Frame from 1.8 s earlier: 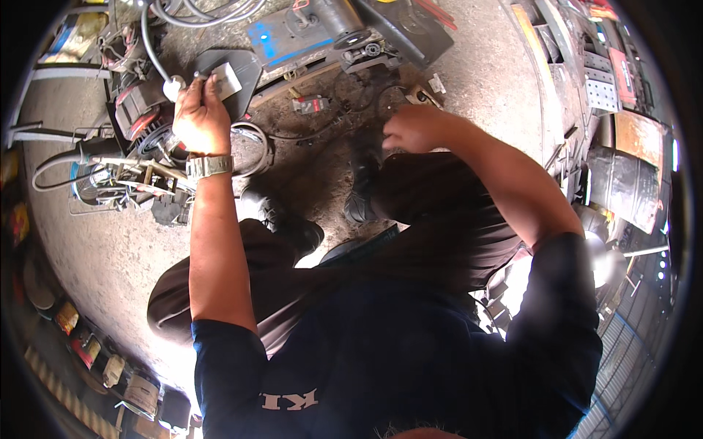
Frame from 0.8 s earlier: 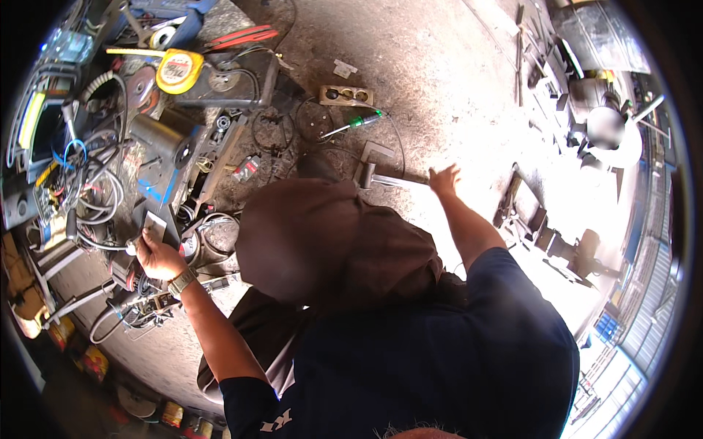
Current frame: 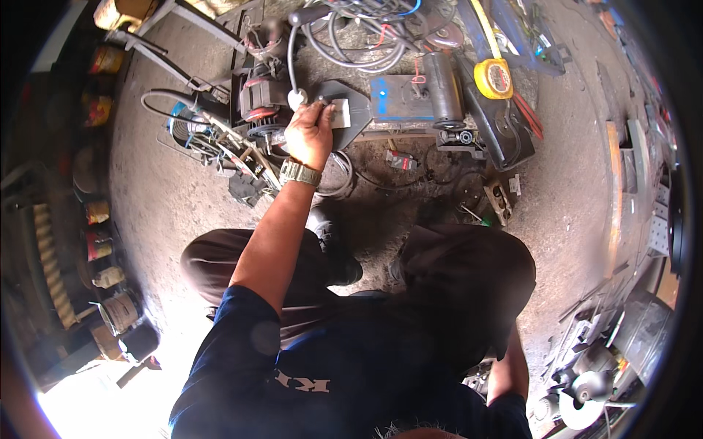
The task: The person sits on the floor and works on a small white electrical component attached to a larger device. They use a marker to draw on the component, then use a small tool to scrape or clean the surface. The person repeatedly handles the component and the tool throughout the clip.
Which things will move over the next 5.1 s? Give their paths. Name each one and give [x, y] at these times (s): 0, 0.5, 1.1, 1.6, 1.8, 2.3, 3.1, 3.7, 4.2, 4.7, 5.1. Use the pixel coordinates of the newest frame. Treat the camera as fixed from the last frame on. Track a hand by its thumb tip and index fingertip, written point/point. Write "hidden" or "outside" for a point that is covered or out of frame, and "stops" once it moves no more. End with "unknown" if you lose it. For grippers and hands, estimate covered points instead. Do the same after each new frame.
metal hammer: [447, 230] [403, 71] [328, 78] [362, 137] [395, 207] [393, 243] stops
small steel center punch: [323, 102] [332, 99] stops
left hand: [330, 107]/[323, 102] [336, 105]/[329, 100] [341, 106]/[333, 100] [339, 105]/[333, 101] [342, 105]/[334, 99] [336, 109]/[331, 101] [366, 168]/[347, 127] [373, 167]/[346, 123] [366, 168]/[346, 123] unknown
right hand: [490, 281]/[488, 280] [407, 110]/[410, 66] [340, 107]/[347, 62] [375, 169]/[379, 126] [405, 225]/[404, 204] [342, 116]/[333, 91] [333, 101]/[334, 95] stops

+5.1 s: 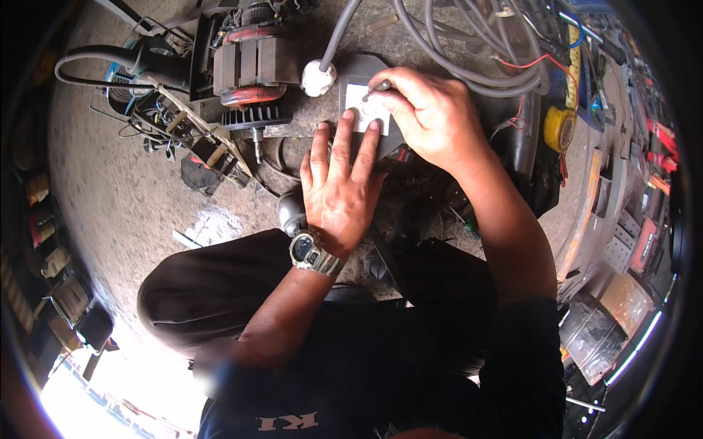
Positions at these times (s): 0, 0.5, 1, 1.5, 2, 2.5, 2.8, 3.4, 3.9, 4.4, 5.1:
small steel center punch: [377, 90] [377, 90] [399, 78] [394, 97] [393, 109] stops
right hand: [381, 94]/[377, 84] [379, 95]/[376, 83] [398, 82]/[395, 69] [403, 109]/[389, 89] [399, 115]/[395, 96] stops

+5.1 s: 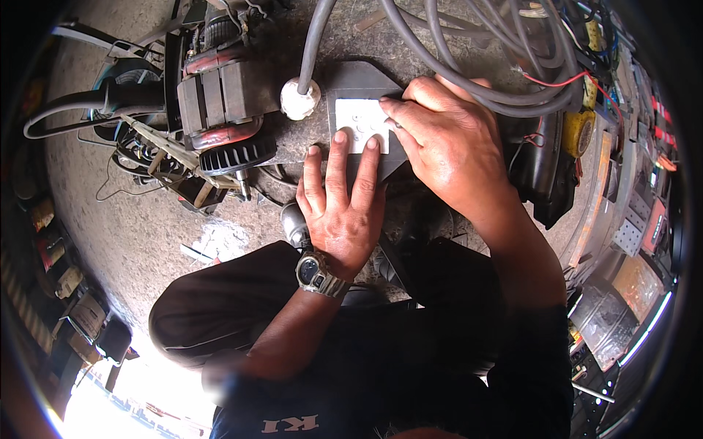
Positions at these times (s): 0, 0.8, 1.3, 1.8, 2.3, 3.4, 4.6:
small steel center punch: [392, 120] [403, 124] [404, 120] [397, 131] [398, 132] [400, 134] [376, 114]
right hand: [399, 125]/[393, 109] [396, 139]/[392, 110] [406, 125]/[405, 109] [403, 135]/[399, 115] [406, 135]/[404, 117] [404, 131]/[401, 115] [373, 113]/[380, 100]

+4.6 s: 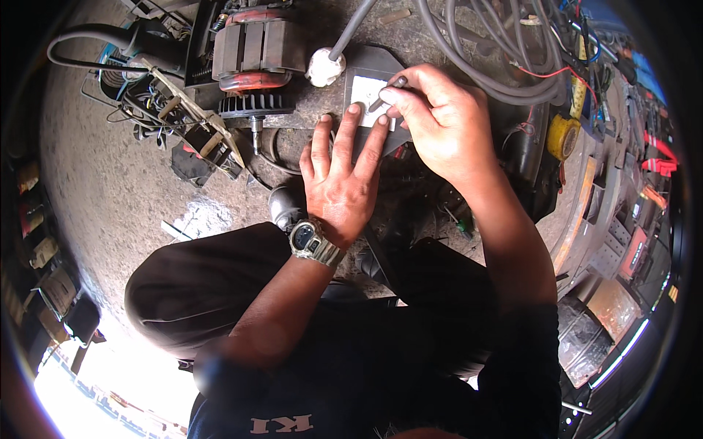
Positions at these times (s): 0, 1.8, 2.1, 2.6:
metal hammer: [372, 245] [372, 245] [372, 245] [368, 224]
small steel center punch: [388, 94] [374, 106] [367, 104] [374, 97]
left hand: [371, 164]/[383, 120] [362, 122]/[362, 99] [363, 111]/[361, 95] [378, 107]/[367, 94]
right hand: [386, 93]/[393, 84] [373, 115]/[381, 101] [368, 118]/[379, 101] [352, 240]/[368, 231]

